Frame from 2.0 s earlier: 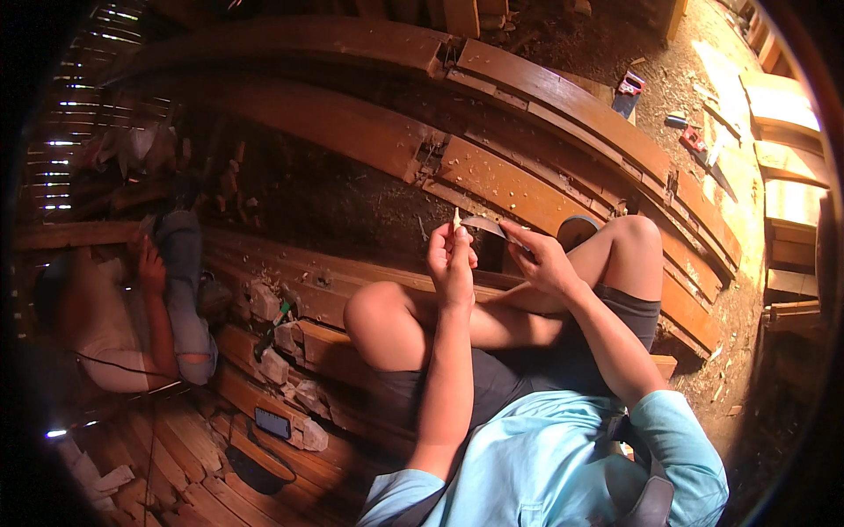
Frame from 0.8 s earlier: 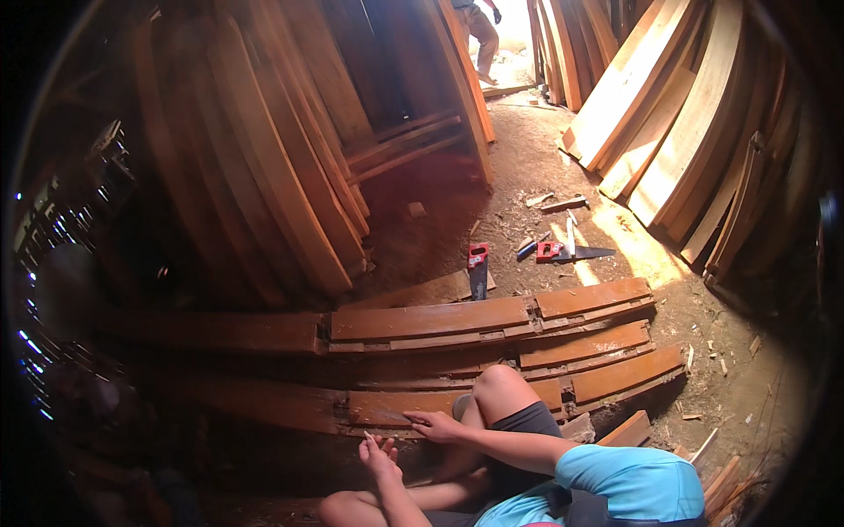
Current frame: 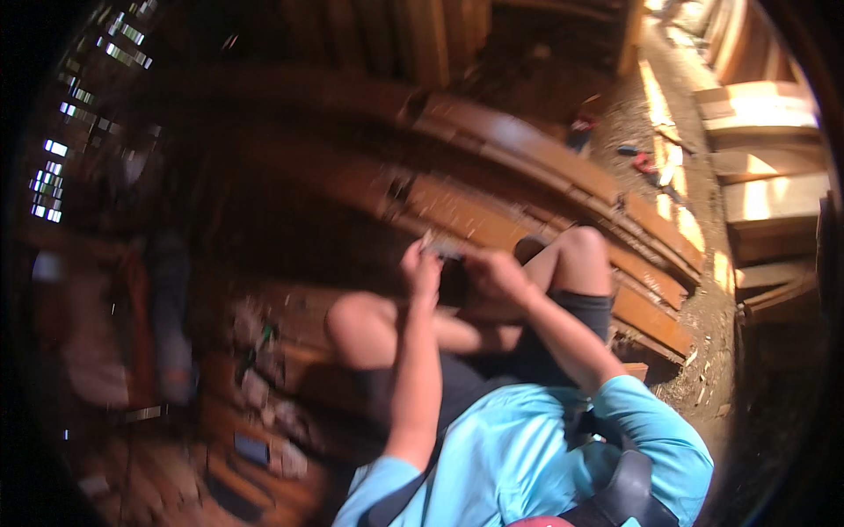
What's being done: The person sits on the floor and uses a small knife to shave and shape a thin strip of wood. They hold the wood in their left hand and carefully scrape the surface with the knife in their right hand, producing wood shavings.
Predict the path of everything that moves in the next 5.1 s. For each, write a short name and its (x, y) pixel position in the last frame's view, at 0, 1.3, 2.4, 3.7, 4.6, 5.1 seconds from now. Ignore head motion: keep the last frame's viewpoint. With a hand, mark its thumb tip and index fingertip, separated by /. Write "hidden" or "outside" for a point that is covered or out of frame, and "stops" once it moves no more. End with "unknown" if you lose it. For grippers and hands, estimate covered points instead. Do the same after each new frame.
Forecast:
small knife with curved blade: (455, 250) (443, 251) (446, 251) (461, 233) (461, 246) (474, 224)
thin pale strip of wood: (426, 241) (418, 243) (427, 255) (442, 250) (429, 245) (421, 243)
left hand: (430, 245)/(431, 238) (417, 251)/(419, 245) (433, 256)/(441, 259) (442, 253)/(444, 252) (426, 250)/(433, 255) (420, 248)/(428, 252)
right hand: (476, 268)/(464, 254) (461, 264)/(451, 246) (467, 265)/(457, 245) (477, 243)/(475, 230) (475, 252)/(475, 246) (489, 233)/(489, 231)

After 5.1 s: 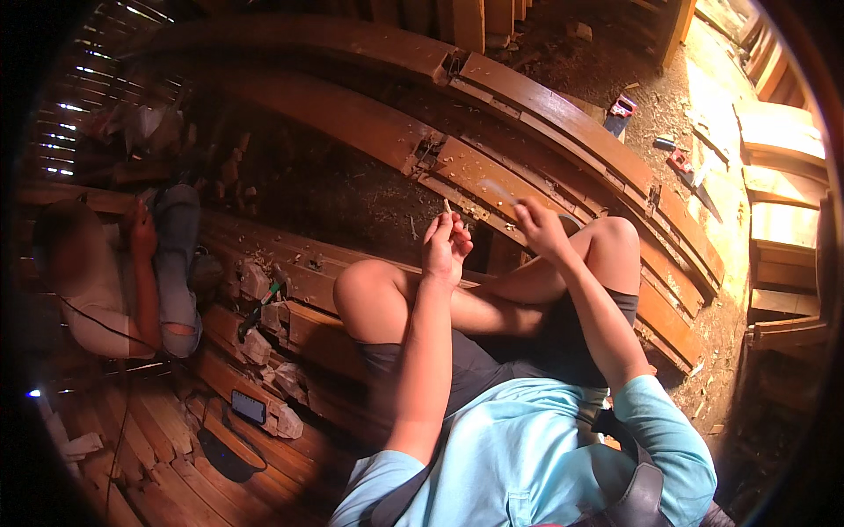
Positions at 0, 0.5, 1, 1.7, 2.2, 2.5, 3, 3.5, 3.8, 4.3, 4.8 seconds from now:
small knife with curved blade: (505, 196) (491, 214) (498, 203) (495, 208) (491, 217) (498, 212) (504, 212) (511, 202) stops
left hand: (446, 214)/(454, 219) (456, 215)/(461, 228) (452, 213)/(459, 220) (451, 212)/(457, 215) (455, 216)/(450, 218) (460, 221)/(452, 221) (459, 213)/(454, 218) (453, 211)/(452, 217) (437, 206)/(437, 212) unknown
right hand: (520, 207)/(519, 205) (505, 221)/(509, 218) (514, 211)/(513, 208) (511, 215)/(511, 212) (507, 223)/(511, 220) (513, 222)/(517, 222) (521, 218)/(528, 215) (525, 214)/(532, 216) (517, 218)/(523, 212) (519, 219)/(526, 221) (517, 218)/(526, 221)

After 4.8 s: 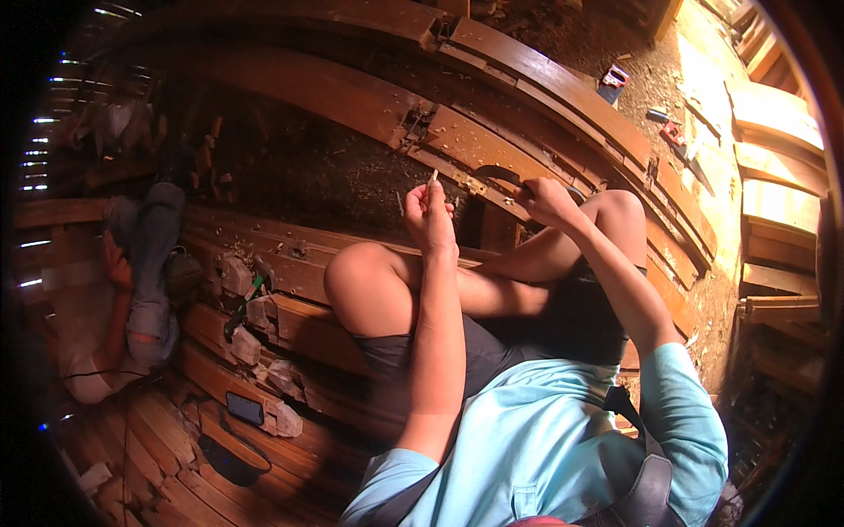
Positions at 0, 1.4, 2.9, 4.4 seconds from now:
small knife with curved blade: (506, 174) hidden (485, 184) (480, 191)
thin pale strip of wood: (434, 178) (441, 179) (467, 195) (452, 195)
left hand: (434, 181)/(435, 188) (442, 182)/(441, 189) (470, 197)/(475, 205) (444, 193)/(455, 199)
right hand: (517, 193)/(525, 194) (515, 178)/(516, 173) (496, 206)/(501, 211) (501, 206)/(495, 186)

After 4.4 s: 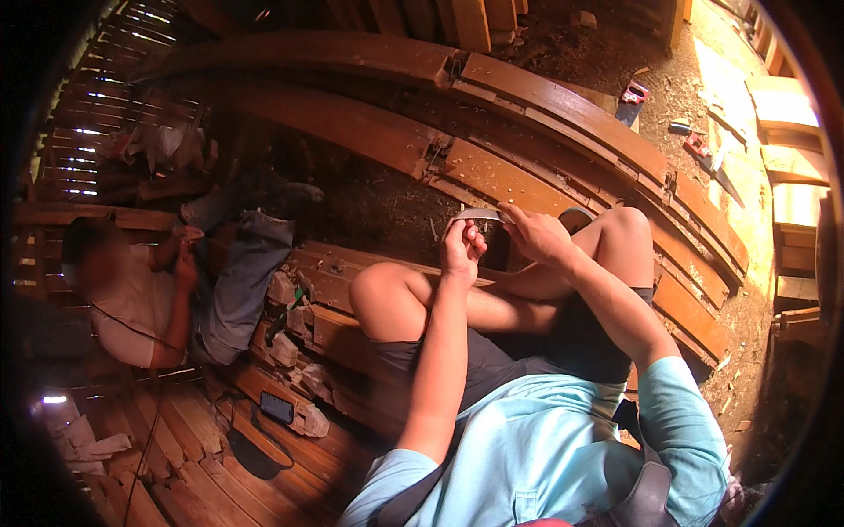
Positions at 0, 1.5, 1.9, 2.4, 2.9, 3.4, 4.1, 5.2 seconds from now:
small knife with curved blade: (489, 215) (497, 207) (494, 219) (495, 216) (492, 216) (486, 219) (488, 214) (509, 201)
left hand: (459, 217)/(467, 223) (470, 208)/(474, 218) (466, 222)/(474, 226) (467, 221)/(475, 225) (464, 221)/(473, 228) (467, 222)/(473, 231) (471, 216)/(477, 225) (500, 234)/(503, 246)
right hand: (508, 228)/(503, 210) (518, 220)/(513, 207) (514, 227)/(512, 218) (514, 226)/(515, 215) (511, 224)/(510, 216) (502, 227)/(509, 225) (501, 223)/(515, 226) (502, 220)/(506, 224)

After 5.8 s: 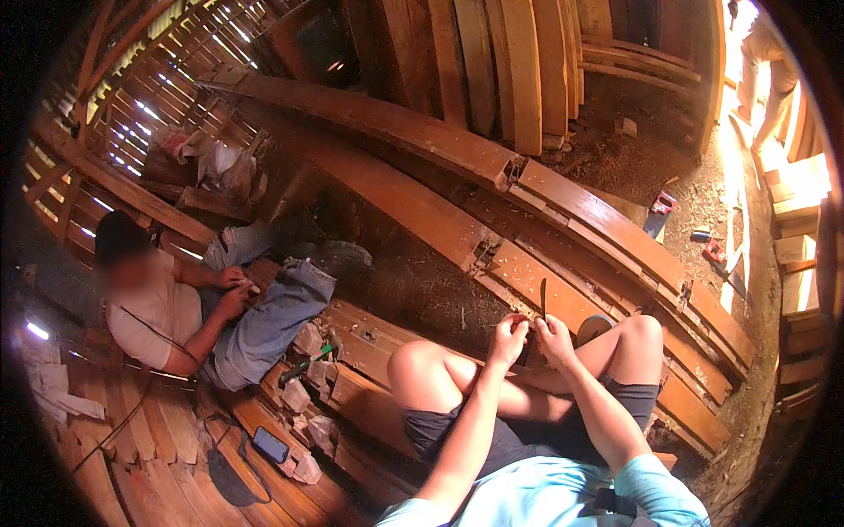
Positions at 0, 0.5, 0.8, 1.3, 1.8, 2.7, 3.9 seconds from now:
small knife with curved blade: (543, 303) (546, 302) (547, 299) (564, 303) (586, 296) (527, 300) (545, 294)
thin pale strip of wood: (526, 320) (532, 322) (538, 322) (546, 322) (527, 286) hidden (520, 298)
left hand: (524, 322)/(526, 319) (526, 315)/(524, 317) (527, 315)/(527, 318) (530, 318)/(530, 322) (523, 291)/(524, 292) (513, 304)/(514, 306) (516, 301)/(515, 306)
right hand: (536, 322)/(537, 332) (538, 318)/(539, 328) (537, 319)/(540, 325) (545, 320)/(546, 320) (558, 319)/(564, 303) (534, 325)/(542, 315) (537, 314)/(545, 308)

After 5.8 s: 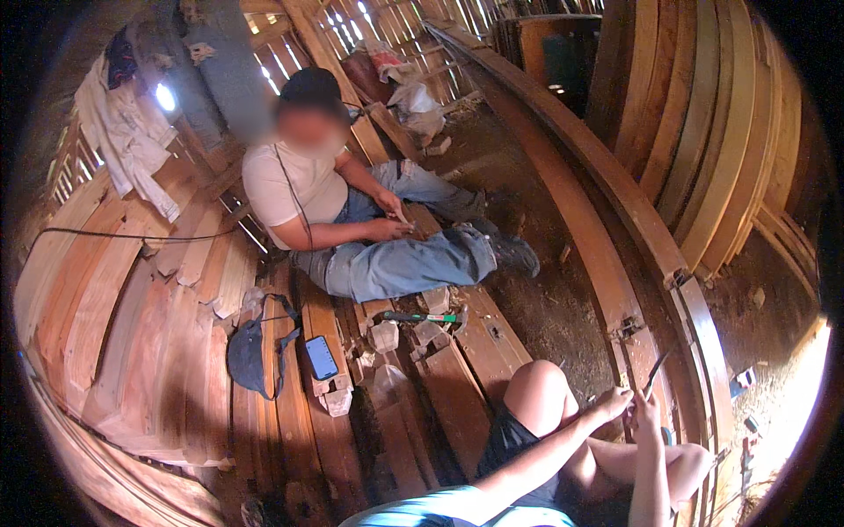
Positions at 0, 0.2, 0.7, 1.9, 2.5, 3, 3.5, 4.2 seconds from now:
small knife with curved blade: (653, 377) (651, 371) (650, 379) (630, 385) (625, 388) (621, 395) (631, 382) (633, 387)
left hand: (638, 389)/(633, 401) (638, 393)/(631, 406) (632, 401)/(624, 401) (609, 418)/(607, 418) (605, 419)/(604, 415) (601, 417)/(602, 416) (622, 414)/(622, 408) (623, 408)/(615, 415)
right hand: (641, 392)/(641, 395) (644, 400)/(649, 396) (639, 412)/(642, 409) (619, 416)/(622, 412) (613, 418)/(617, 407) (615, 419)/(618, 411) (625, 412)/(625, 405) (620, 411)/(625, 405)

